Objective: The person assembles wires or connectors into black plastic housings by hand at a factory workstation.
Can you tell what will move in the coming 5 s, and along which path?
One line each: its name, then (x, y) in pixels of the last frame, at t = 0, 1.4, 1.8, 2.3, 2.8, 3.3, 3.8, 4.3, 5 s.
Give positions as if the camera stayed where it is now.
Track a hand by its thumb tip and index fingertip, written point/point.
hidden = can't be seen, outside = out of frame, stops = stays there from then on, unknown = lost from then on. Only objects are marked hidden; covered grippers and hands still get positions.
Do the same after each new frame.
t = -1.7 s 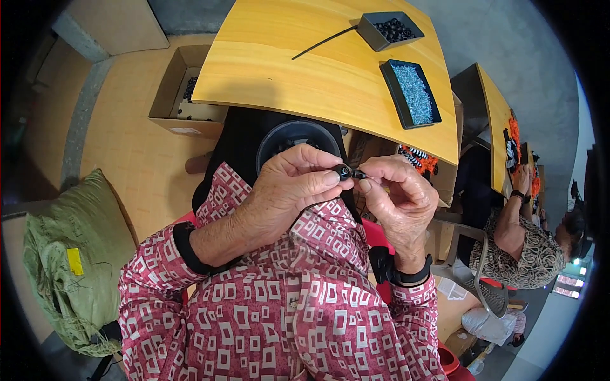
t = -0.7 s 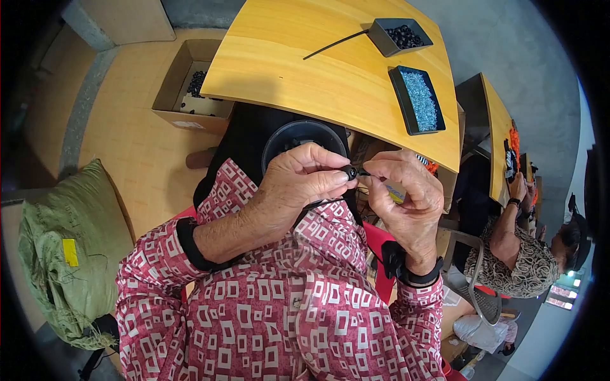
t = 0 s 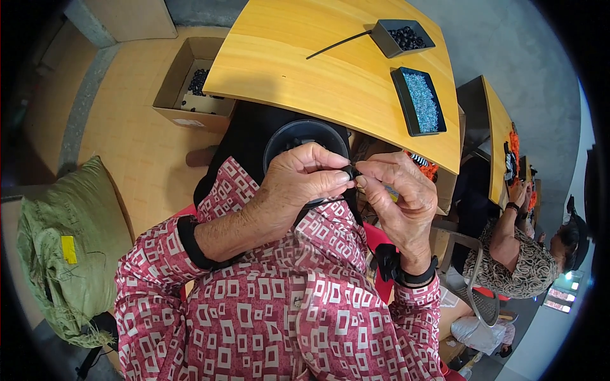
round black plastic housing: (350, 172) (351, 176) (348, 178) (348, 178) (345, 188) (344, 182) (344, 174) (350, 173) (354, 177)
left hand: (341, 176)/(342, 166) (342, 186)/(347, 166) (341, 187)/(347, 170) (339, 184)/(344, 169) (338, 190)/(344, 177) (335, 179)/(339, 170) (335, 174)/(341, 163) (347, 162)/(350, 160) (345, 182)/(349, 174)
right hand: (365, 180)/(364, 168) (363, 190)/(369, 178) (360, 191)/(364, 180) (355, 188)/(358, 176) (357, 197)/(356, 188) (342, 194)/(349, 175) (342, 184)/(352, 165) (344, 180)/(360, 159) (354, 185)/(369, 163)

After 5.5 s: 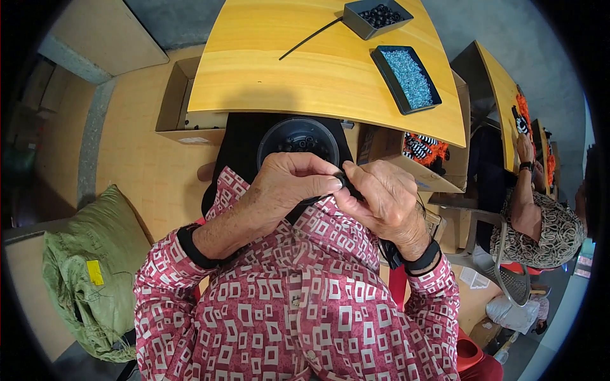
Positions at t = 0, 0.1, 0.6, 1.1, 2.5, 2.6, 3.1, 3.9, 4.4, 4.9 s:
left hand: (336, 184)/(339, 178) (336, 181)/(340, 178) (333, 170)/(340, 169) (335, 188)/(343, 177) (333, 193)/(334, 175) (332, 195)/(334, 179) (334, 190)/(333, 181) (340, 177)/(344, 176) (335, 174)/(341, 169) (338, 182)/(340, 168)
right hand: (344, 186)/(351, 168) (343, 186)/(351, 170) (339, 184)/(347, 157) (340, 196)/(349, 170) (350, 196)/(348, 181) (348, 199)/(347, 186) (345, 195)/(348, 183) (342, 189)/(349, 167) (337, 189)/(345, 164) (342, 193)/(352, 167)

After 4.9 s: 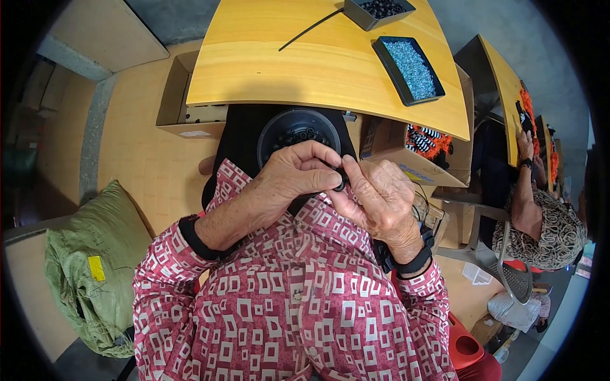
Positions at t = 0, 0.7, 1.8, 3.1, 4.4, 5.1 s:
round black plastic housing: (340, 180) (334, 178) (332, 171) (334, 187) (348, 170) (340, 179)
left hand: (335, 176)/(338, 162) (328, 131)/(353, 141) (328, 178)/(330, 165) (325, 185)/(333, 177) (336, 165)/(344, 163) (338, 166)/(342, 170)
right hand: (340, 187)/(349, 160) (332, 179)/(344, 169) (335, 179)/(343, 155) (345, 196)/(347, 185) (346, 183)/(357, 159) (337, 194)/(352, 162)

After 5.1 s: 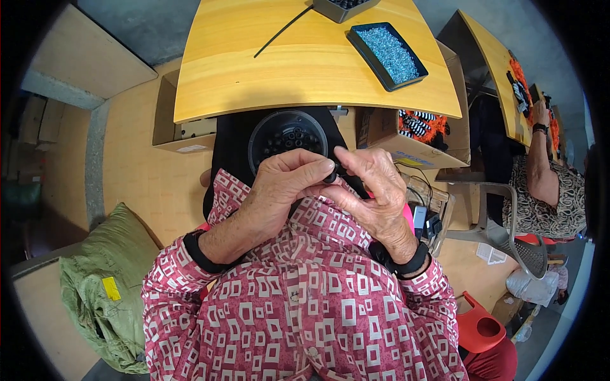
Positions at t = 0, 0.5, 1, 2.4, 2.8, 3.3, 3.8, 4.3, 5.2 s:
round black plastic housing: (331, 175) (342, 176) (339, 187) (342, 172) (341, 171) (344, 178) (343, 182) (344, 182) (337, 178)
left hand: (327, 162)/(331, 166) (334, 182)/(342, 177) (332, 191)/(339, 187) (329, 173)/(339, 173) (328, 167)/(339, 173) (333, 176)/(341, 179) (334, 181)/(345, 178) (335, 180)/(345, 176) (332, 173)/(338, 173)
right hand: (330, 191)/(340, 156) (341, 185)/(351, 160) (345, 197)/(351, 174) (341, 186)/(348, 168) (339, 180)/(349, 159) (341, 186)/(351, 164) (351, 187)/(353, 174) (350, 185)/(354, 172) (339, 189)/(344, 167)

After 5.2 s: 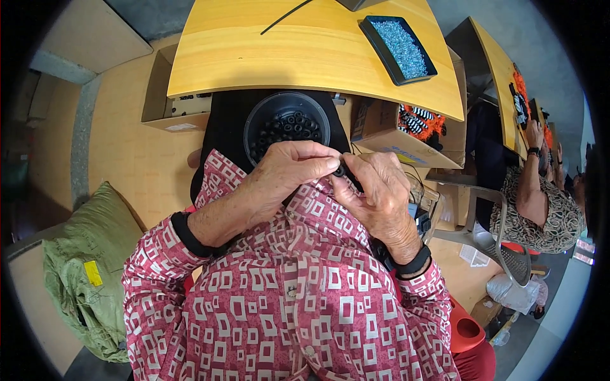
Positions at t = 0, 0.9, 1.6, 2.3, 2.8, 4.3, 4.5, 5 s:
round black plastic housing: (339, 169) (351, 174) (355, 175) (358, 177) (358, 177) (352, 175) (352, 172) (353, 164)
left hand: (335, 162)/(341, 163) (348, 167)/(353, 165) (346, 177)/(353, 167) (350, 178)/(356, 166) (348, 181)/(355, 167) (345, 176)/(349, 162) (344, 168)/(347, 150) (344, 160)/(351, 151)
right hand: (341, 179)/(349, 157) (358, 180)/(360, 163) (366, 183)/(369, 171) (370, 189)/(374, 175) (371, 188)/(373, 176) (361, 186)/(362, 174) (348, 186)/(357, 165) (348, 178)/(361, 153)

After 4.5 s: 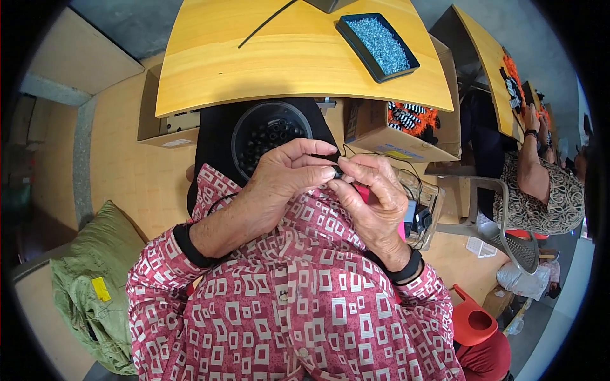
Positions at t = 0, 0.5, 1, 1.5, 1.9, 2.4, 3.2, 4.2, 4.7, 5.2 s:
round black plastic housing: (336, 172) (337, 165) (334, 172) (341, 173) (336, 170) (362, 175) (349, 176) (343, 171) (344, 182) (345, 181)
left hand: (327, 169)/(331, 151) (327, 161)/(334, 152) (330, 164)/(335, 164) (332, 169)/(339, 160) (331, 168)/(337, 166) (345, 172)/(355, 165) (339, 178)/(347, 168) (335, 175)/(342, 163) (333, 180)/(335, 174) (336, 179)/(337, 167)
right hand: (334, 187)/(340, 165) (334, 178)/(342, 152) (332, 179)/(346, 152) (337, 183)/(349, 160) (333, 179)/(343, 159) (354, 179)/(370, 161) (352, 188)/(361, 158) (345, 189)/(354, 163) (343, 194)/(356, 171) (341, 195)/(357, 170)

